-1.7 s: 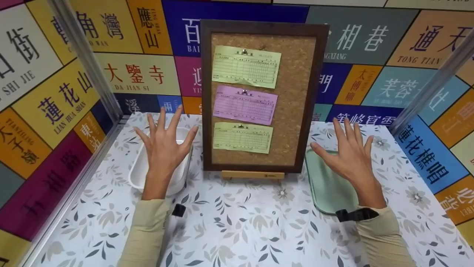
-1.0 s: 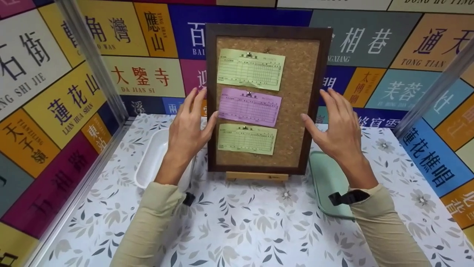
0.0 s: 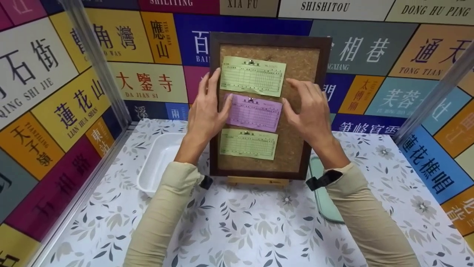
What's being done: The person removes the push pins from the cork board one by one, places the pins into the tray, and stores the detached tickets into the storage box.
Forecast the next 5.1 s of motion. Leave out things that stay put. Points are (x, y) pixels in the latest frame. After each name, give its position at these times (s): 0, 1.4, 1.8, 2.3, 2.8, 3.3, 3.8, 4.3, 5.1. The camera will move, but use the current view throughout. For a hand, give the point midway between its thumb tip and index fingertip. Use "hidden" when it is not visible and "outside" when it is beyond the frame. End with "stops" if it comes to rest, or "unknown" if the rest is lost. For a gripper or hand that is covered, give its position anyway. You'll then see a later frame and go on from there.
yellow-green paper ticket: (253, 76) (250, 77) (248, 77) (246, 77) (245, 76) (246, 76) (245, 76) stops
small metal push pin: (252, 62) (252, 62) (252, 62) (250, 62) (249, 63) (249, 63) (248, 66) (260, 68) (283, 89)
left hand: (230, 78) (230, 83) (230, 83) (230, 84) (230, 84) (230, 84) (230, 83) (224, 83) (217, 86)
right hand: (289, 86) (258, 68) (257, 64) (256, 61) (256, 59) (256, 59) (255, 64) (267, 68) (290, 87)

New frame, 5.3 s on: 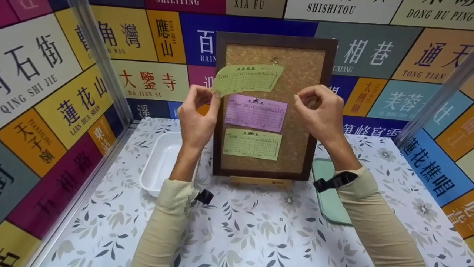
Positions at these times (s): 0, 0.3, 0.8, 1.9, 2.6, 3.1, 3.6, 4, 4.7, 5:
yellow-green paper ticket: (247, 79) (245, 90) (242, 99) (206, 141) (195, 150) (191, 155) (194, 161) (194, 163) (187, 167) (187, 167)
small metal push pin: (295, 96) (307, 108) (326, 127) (342, 153) (341, 157) (334, 167) (331, 181) stops
left hand: (221, 91) (210, 98) (197, 107) (178, 115) (179, 124) (177, 132) (179, 139) (179, 141) (179, 140) (180, 137)
right hand: (302, 94) (313, 106) (331, 124) (347, 151) (345, 154) (338, 163) (335, 177) (336, 179) (335, 179) (335, 175)

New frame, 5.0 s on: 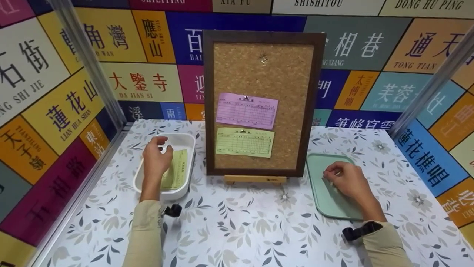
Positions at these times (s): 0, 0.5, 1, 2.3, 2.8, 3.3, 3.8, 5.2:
left hand: (173, 138) (180, 131) (193, 124) (220, 111) (224, 102) (224, 103) (225, 107) (226, 108)
right hand: (330, 170) (330, 159) (329, 154) (283, 126) (270, 118) (261, 109) (256, 104) (251, 97)

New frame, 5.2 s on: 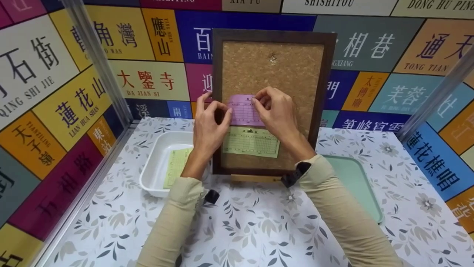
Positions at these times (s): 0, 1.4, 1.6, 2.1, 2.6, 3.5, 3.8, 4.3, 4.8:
purple paper ticket: (249, 111) (251, 110) (250, 109) (242, 111) (236, 112) (209, 122) (201, 132) (190, 145) (185, 159)
small metal push pin: (254, 98) (261, 105) (266, 107) (281, 111) (293, 120) (323, 142) (335, 148) (342, 161) (340, 175)
left hand: (234, 108) (230, 106) (227, 106) (219, 107) (212, 110) (184, 117) (176, 119) (170, 122) (175, 135)
right hand: (259, 96) (269, 104) (273, 105) (287, 109) (299, 117) (330, 138) (338, 146) (344, 157) (343, 172)

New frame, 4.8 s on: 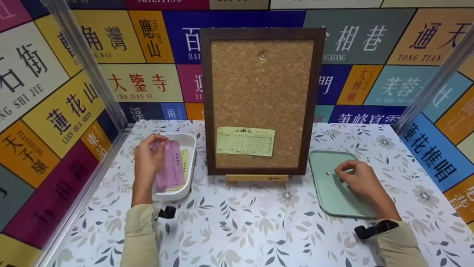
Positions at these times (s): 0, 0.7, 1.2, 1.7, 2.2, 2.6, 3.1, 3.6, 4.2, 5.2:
purple paper ticket: (170, 165) (171, 168) (164, 174) stops
left hand: (169, 138) (174, 143) (173, 142) (183, 136) (203, 129) (212, 128) (221, 126) (224, 130) stops
right hand: (340, 168) (336, 172) (338, 168) (330, 158) (316, 149) (297, 145) (276, 140) (262, 138) (250, 132) (247, 130)

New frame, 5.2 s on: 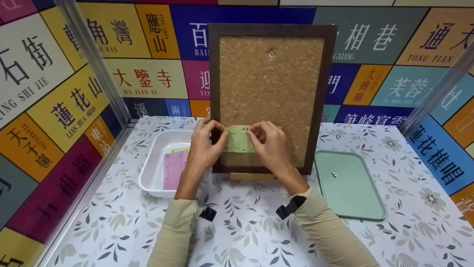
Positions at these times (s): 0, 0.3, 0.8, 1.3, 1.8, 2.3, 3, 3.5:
yellow-green paper ticket: (243, 139) (244, 139) (251, 139) (251, 140) (244, 135) (228, 130) (196, 141) (179, 152)
small metal push pin: (250, 130) (251, 131) (269, 137) (291, 147) (309, 148) (324, 150) (336, 150) (339, 153)
left hand: (231, 129) (230, 129) (230, 128) (229, 128) (221, 124) (206, 120) (183, 114) (178, 122)
right hand: (254, 128) (256, 130) (274, 135) (296, 144) (314, 145) (330, 147) (341, 147) (345, 150)

